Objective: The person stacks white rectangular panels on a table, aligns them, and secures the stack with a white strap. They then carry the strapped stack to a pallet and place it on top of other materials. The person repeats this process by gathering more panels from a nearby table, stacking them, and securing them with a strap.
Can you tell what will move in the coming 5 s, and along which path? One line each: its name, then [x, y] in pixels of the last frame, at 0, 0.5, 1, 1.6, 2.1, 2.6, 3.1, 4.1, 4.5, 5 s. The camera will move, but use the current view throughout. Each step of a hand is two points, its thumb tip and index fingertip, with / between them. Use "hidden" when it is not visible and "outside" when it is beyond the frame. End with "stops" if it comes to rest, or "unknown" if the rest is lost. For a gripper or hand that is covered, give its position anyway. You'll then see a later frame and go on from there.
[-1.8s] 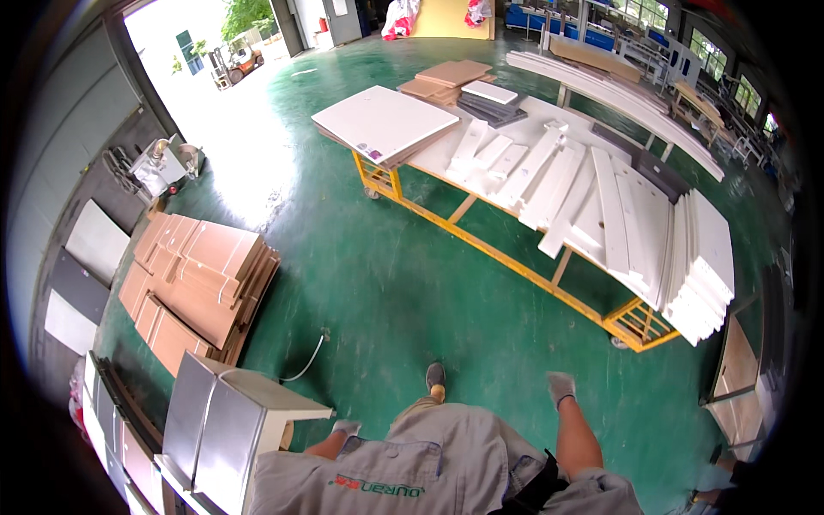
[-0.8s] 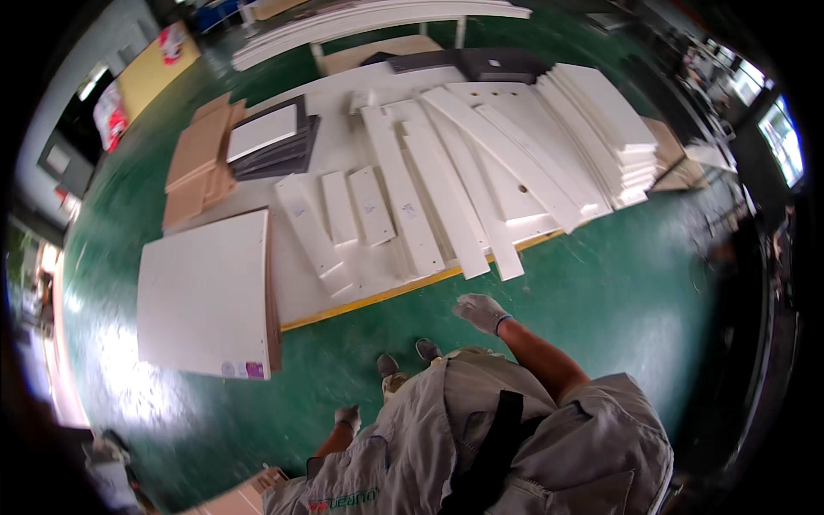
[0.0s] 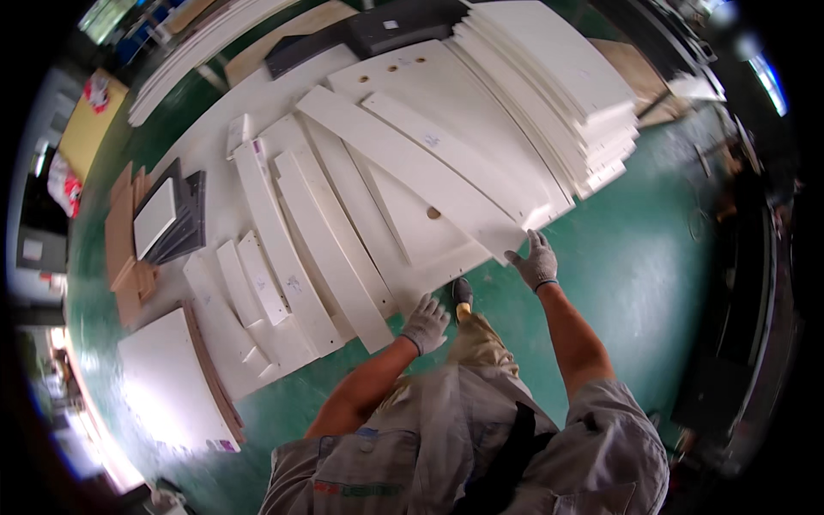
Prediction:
large white panels with six round holes: [431, 157] [431, 157] [436, 139] [449, 147] [482, 213] [487, 219] [396, 240] [191, 388] [169, 375] [172, 375]
long plain white strip: [412, 167] [358, 211] [337, 226] [337, 226] [337, 226] [337, 226] hidden hidden hidden hidden
medium white strip with label: [451, 152] [395, 181] [364, 198] [364, 198] [364, 198] [364, 198] hidden hidden hidden hidden
left hand: [443, 333]/[443, 317] [429, 333]/[424, 332] [429, 249]/[397, 232] [449, 269]/[424, 271] [463, 345]/[426, 349] [461, 325]/[437, 336] [417, 385]/[406, 394] [249, 452]/[255, 452] [225, 426]/[239, 431] [237, 425]/[244, 432]
right hand: [508, 255]/[531, 232] [435, 262]/[438, 223] [523, 199]/[546, 178] [546, 198]/[560, 185] [574, 272]/[578, 266] [576, 224]/[574, 224] [498, 215]/[506, 211] [211, 326]/[221, 312] [185, 316]/[183, 292] [194, 312]/[192, 282]

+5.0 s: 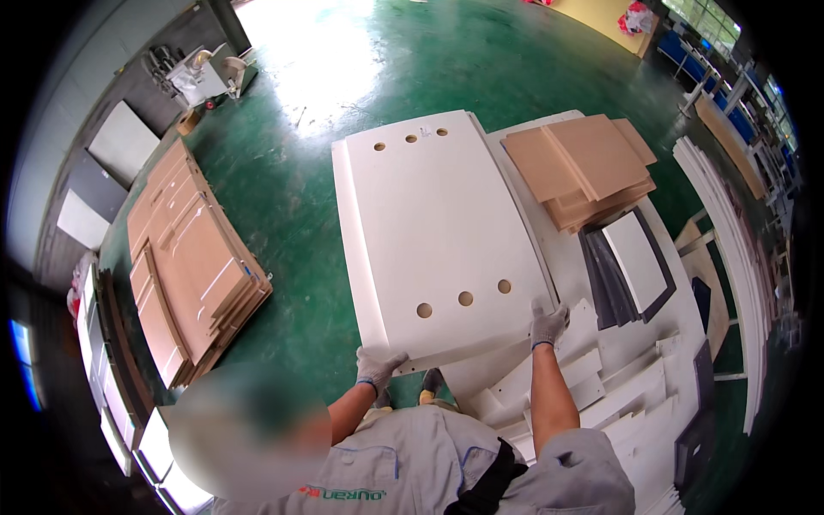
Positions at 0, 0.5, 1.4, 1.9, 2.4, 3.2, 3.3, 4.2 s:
large white panels with six round holes: [438, 219] [440, 207] [415, 215] [416, 208] [404, 191] [387, 196] [399, 193] [423, 211]
long plain white strip: hidden hidden hidden hidden [595, 467] [600, 474] [601, 484] [609, 488]
medium white strip with label: hidden hidden hidden hidden [578, 494] [589, 488] [585, 499] [607, 501]
medium plain white strip: [568, 447] [568, 447] [568, 447] [568, 447] [568, 447] [568, 447] [568, 447] [578, 472]
left hand: [396, 353]/[382, 352] [403, 344]/[398, 344] [378, 324]/[354, 308] [364, 300]/[361, 291] [350, 288]/[348, 286] [346, 287]/[351, 297] [348, 286]/[355, 292] [487, 438]/[498, 426]
right hand: [534, 304]/[564, 303] [540, 284]/[566, 281] [492, 306]/[524, 288] [486, 309]/[523, 301] [506, 491]/[503, 507] [515, 498]/[535, 511] [515, 503]/[533, 511] [520, 473]/[539, 482]

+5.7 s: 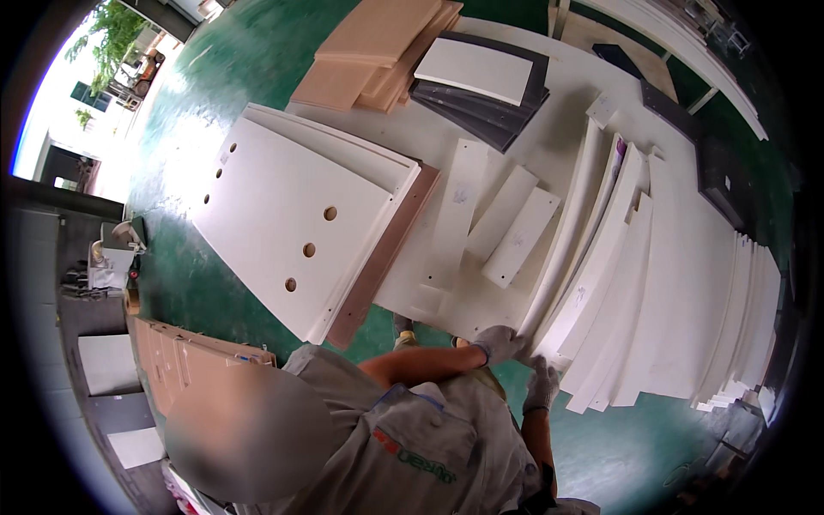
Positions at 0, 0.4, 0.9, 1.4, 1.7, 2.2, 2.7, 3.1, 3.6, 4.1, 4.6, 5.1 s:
large white panels with six round holes: [264, 202] [264, 202] [263, 209] [268, 211] [271, 212] [273, 218] [284, 254] [324, 285] [359, 321] [381, 339] [389, 416] outside
long white strip with label: [595, 255] [595, 227] [595, 227] hidden hidden hidden hidden hidden hidden hidden hidden hidden
narrow white board: [568, 232] [568, 212] [315, 115] [311, 134] [322, 133] [341, 142] [357, 179] [389, 206] [446, 265] [468, 298] [427, 383] [387, 496]
left hand: [524, 338]/[511, 347] [498, 346]/[482, 344] [292, 299]/[263, 302] [299, 309]/[284, 317] [289, 300]/[279, 305] [270, 298]/[287, 300] [278, 337]/[296, 333] [318, 368]/[337, 366] [286, 361]/[311, 347] [305, 378]/[321, 370] [348, 498]/[359, 482] outside
right hand: [539, 362]/[543, 364] [518, 279]/[529, 277] [372, 171]/[389, 130] [347, 161]/[356, 129] [352, 150]/[365, 124] [377, 150]/[388, 142] [412, 213]/[426, 199] [461, 236]/[476, 249] [492, 288]/[478, 298] [490, 294]/[499, 302] [482, 347]/[481, 327] [404, 465]/[416, 457]

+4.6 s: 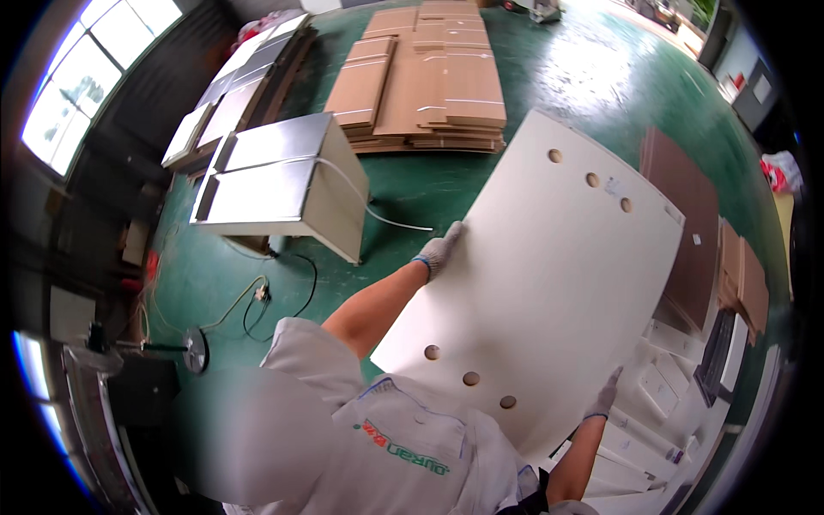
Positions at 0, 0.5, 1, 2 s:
large white panels with six round holes: [538, 283] [352, 276] [271, 246] [250, 200]
narrow white board: [640, 328] [452, 274] [337, 220] [291, 199]
left hand: [459, 225]/[453, 239] [268, 269]/[286, 283] [223, 261]/[228, 276] [200, 264]/[211, 274]
right hand: [618, 368]/[614, 366] [476, 295]/[475, 307] [342, 226]/[356, 249] [294, 279]/[301, 285]

